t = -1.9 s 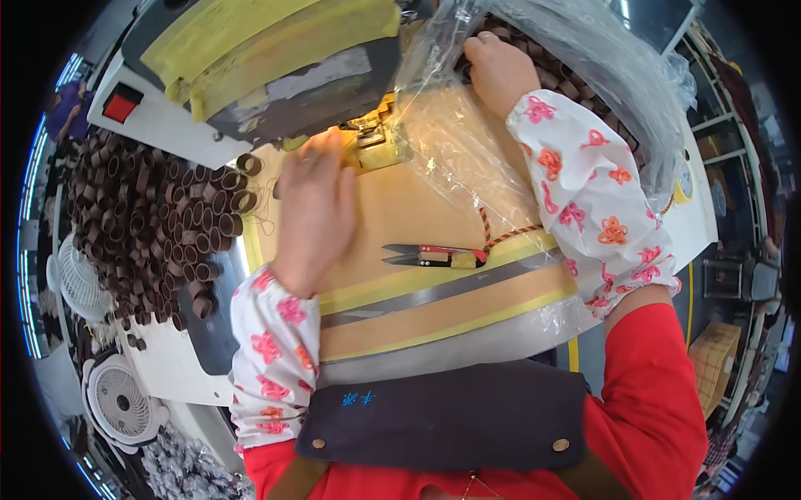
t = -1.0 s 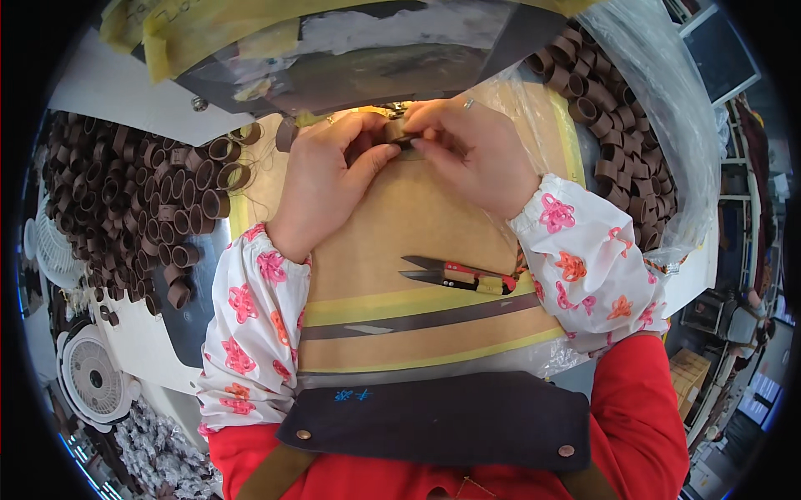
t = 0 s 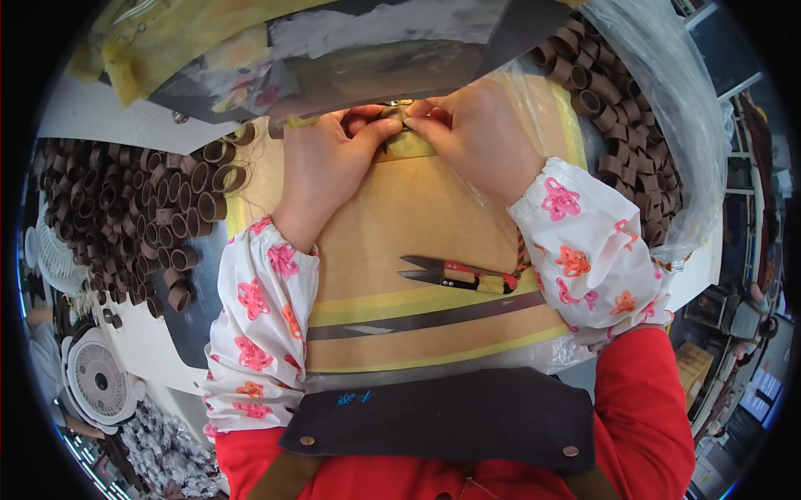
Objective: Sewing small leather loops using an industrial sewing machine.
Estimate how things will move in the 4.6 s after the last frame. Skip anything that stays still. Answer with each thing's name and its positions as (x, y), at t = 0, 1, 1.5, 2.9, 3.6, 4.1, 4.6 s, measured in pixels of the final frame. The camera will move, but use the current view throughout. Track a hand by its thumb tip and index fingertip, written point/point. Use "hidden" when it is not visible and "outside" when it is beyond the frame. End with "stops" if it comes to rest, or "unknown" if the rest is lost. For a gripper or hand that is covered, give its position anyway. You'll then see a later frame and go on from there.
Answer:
brown leather loop: (397, 117) (402, 116) (400, 169) (399, 117) (391, 117) (405, 119) (277, 131)
left hand: (390, 125)/(374, 117) (386, 123)/(372, 118) (398, 174)/(374, 159) (389, 124)/(372, 115) (384, 119)/(368, 113) (391, 126)/(371, 121) (328, 163)/(312, 177)
right hand: (413, 118)/(422, 111) (414, 118)/(427, 111) (422, 178)/(431, 164) (417, 118)/(420, 113) (413, 116)/(421, 111) (422, 121)/(430, 115) (414, 133)/(427, 119)

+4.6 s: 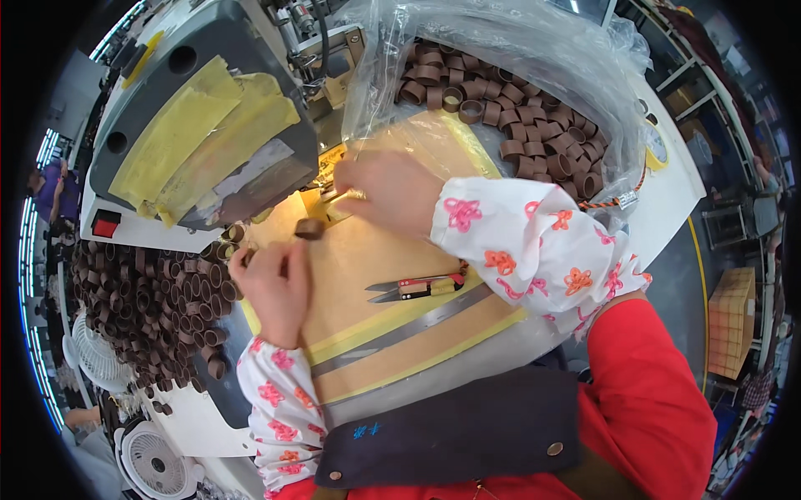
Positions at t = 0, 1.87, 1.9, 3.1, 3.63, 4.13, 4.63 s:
brown leather loop: hidden hidden hidden (337, 193) (335, 193) (337, 192) (347, 229)
left hand: (298, 244)/(291, 257) (301, 217)/(302, 200) (302, 217)/(306, 198) (332, 200)/(321, 198) (326, 200)/(317, 200) (331, 199)/(322, 199) (346, 233)/(330, 231)
right hand: (346, 201)/(351, 187) (326, 218)/(315, 206) (330, 217)/(316, 204) (351, 190)/(354, 184) (344, 188)/(351, 182) (350, 188)/(354, 182) (358, 223)/(361, 209)

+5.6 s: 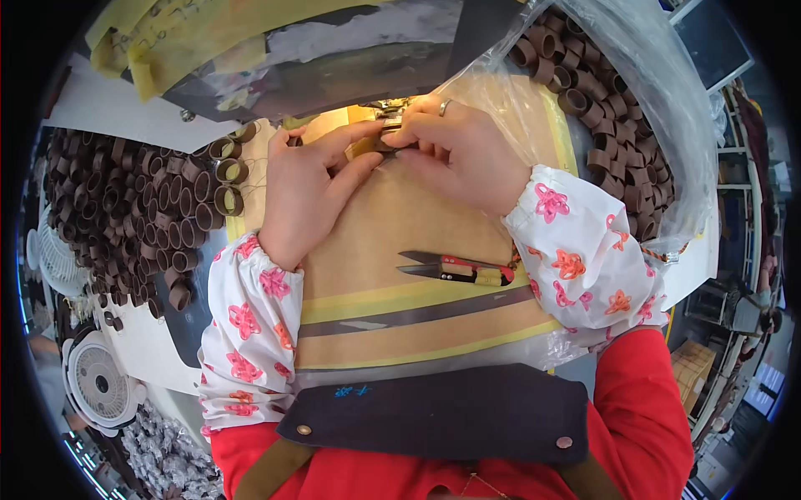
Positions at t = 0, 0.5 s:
brown leather loop: (387, 145) (392, 121)
left hand: (375, 156)/(368, 144) (381, 127)/(365, 119)
right hand: (404, 154)/(395, 144) (417, 126)/(421, 121)

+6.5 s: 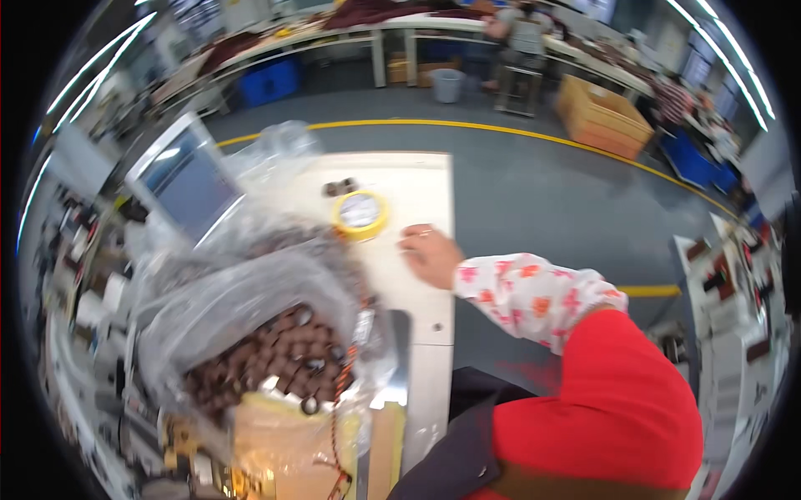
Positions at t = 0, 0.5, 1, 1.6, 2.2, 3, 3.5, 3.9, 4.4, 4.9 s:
right hand: (409, 255)/(405, 248) (403, 257)/(396, 250) (267, 408)/(258, 403) (249, 373)/(244, 376) (277, 487)/(268, 485) (273, 487)/(267, 486) (267, 486)/(263, 483) (266, 483)/(265, 477) (267, 485)/(266, 480) (279, 495)/(275, 486)

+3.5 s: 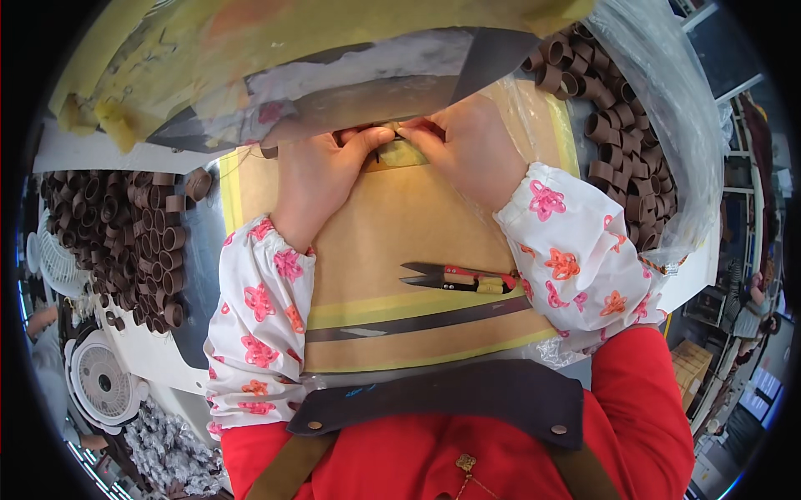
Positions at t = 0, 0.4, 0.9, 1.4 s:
brown leather loop: (392, 129) (395, 126) (389, 126) (394, 154)
left hand: (383, 134)/(365, 127) (387, 132)/(367, 139) (380, 134)/(364, 133) (389, 159)/(363, 151)
right hand: (415, 132)/(421, 125) (417, 128)/(429, 126) (413, 132)/(422, 128) (406, 155)/(419, 145)

